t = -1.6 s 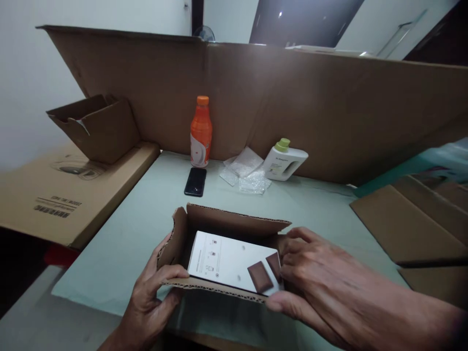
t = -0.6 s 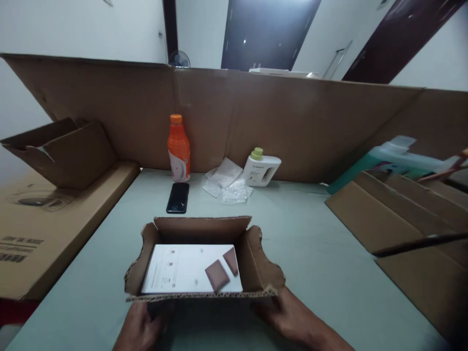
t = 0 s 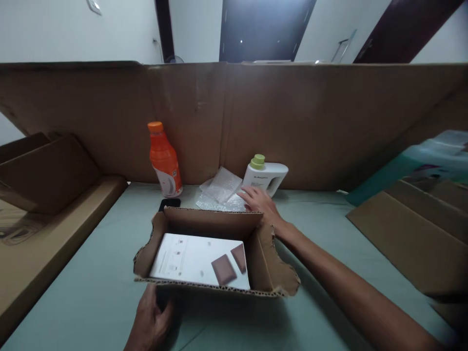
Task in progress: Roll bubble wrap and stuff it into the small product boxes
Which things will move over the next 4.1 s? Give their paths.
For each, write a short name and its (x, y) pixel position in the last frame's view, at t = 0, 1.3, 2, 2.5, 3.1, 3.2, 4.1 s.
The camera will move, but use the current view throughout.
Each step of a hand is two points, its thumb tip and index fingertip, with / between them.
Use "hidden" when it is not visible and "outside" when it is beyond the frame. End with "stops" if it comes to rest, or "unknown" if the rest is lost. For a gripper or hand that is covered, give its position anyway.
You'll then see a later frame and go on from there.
open cardboard box with white carton inside: (208, 255) (203, 266) stops
wide bubble wrap strip: (223, 185) (365, 236) outside outside outside outside outside
small bubble wrap sheet: (228, 202) (228, 202) (228, 202) (228, 202) (228, 202) (228, 202) (236, 196)
left hand: (175, 292)/(170, 276) (164, 335)/(136, 297) outside/(245, 334) outside outside outside outside
right hand: (248, 204)/(235, 196) (418, 248)/(417, 233) outside outside (303, 311)/(297, 315) (306, 287)/(301, 279) (240, 194)/(241, 192)

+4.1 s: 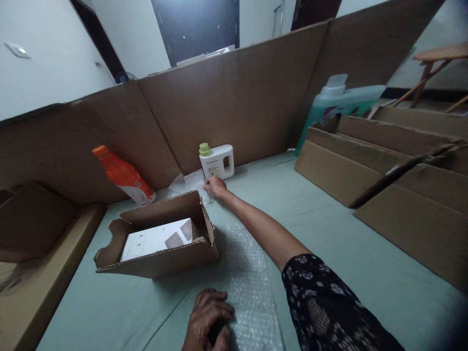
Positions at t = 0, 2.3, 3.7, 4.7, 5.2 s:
wide bubble wrap strip: (249, 288) (250, 264) (249, 342) (244, 311) (250, 332)
small bubble wrap sheet: (197, 182) (195, 173) (239, 284) (237, 287) (237, 287)
left hand: (227, 325)/(231, 320) (252, 313)/(253, 305) outside outside/(219, 309) outside/(237, 317)
right hand: (198, 180)/(201, 178) (197, 165)/(198, 166) (242, 271)/(228, 251) (261, 342)/outside outside

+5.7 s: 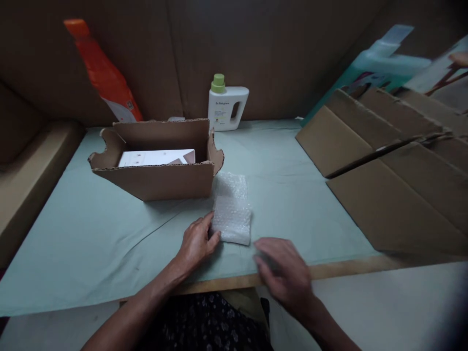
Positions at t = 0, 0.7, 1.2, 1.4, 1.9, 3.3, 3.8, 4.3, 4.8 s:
open cardboard box with white carton inside: (159, 164) (159, 164) (159, 164) (159, 164) (159, 164) (168, 161) (164, 161) (156, 169) (213, 184)
white product carton: (157, 158) (157, 158) (157, 158) (157, 158) (157, 158) (157, 158) (157, 158) (156, 165) (209, 184)
wide bubble wrap strip: (233, 213) (226, 227) (224, 239) (224, 232) (212, 248) (202, 149) (196, 154) (201, 160) (259, 186)
left hand: (216, 231)/(217, 214) (212, 245)/(218, 230) (214, 252)/(223, 236) (212, 232)/(215, 219) (212, 257)/(209, 235) (134, 171)/(138, 173) (133, 176)/(131, 162) (146, 192)/(135, 175) (195, 211)/(186, 192)
right hand: (255, 250)/(248, 238) (242, 247)/(234, 239) (238, 251)/(230, 241) (234, 249)/(229, 236) (227, 254)/(221, 243) (202, 148)/(198, 151) (198, 142)/(194, 138) (201, 193)/(205, 168) (256, 213)/(256, 201)

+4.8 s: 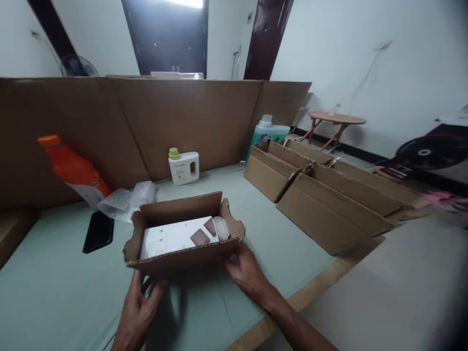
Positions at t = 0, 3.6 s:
left hand: (167, 272)/(157, 252) outside
right hand: (224, 255)/(223, 243) (130, 294)/(112, 279)

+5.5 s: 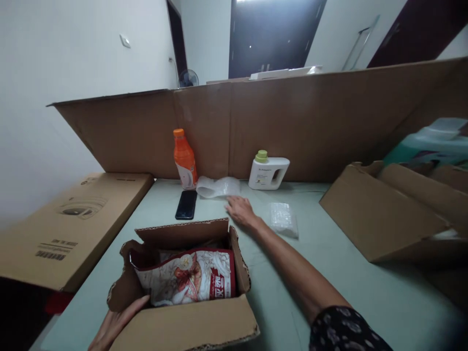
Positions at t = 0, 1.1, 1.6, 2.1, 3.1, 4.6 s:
long bubble wrap strip: (284, 218) (284, 218) (284, 218) (284, 218) (284, 218) (274, 262)
right hand: (226, 209)/(222, 204) (252, 232)/(255, 218) (254, 237)/(256, 224) (254, 241)/(255, 226) (256, 242)/(262, 227) (283, 251)/(274, 247)

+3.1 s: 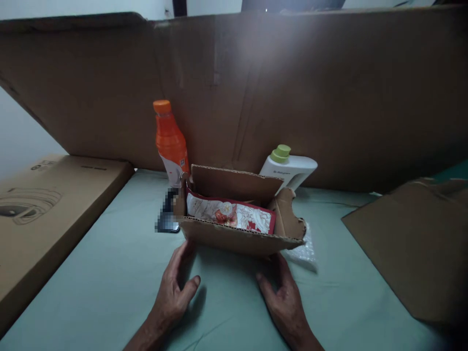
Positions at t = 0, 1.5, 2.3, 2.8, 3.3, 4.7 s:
open cardboard box with red and white pouch inside: (235, 214) (225, 213) stops
long bubble wrap strip: (304, 249) outside outside outside outside outside
left hand: (194, 273)/(189, 242) (210, 326)/(207, 277) outside unknown
right hand: (259, 271)/(269, 248) (326, 350)/(305, 328) unknown

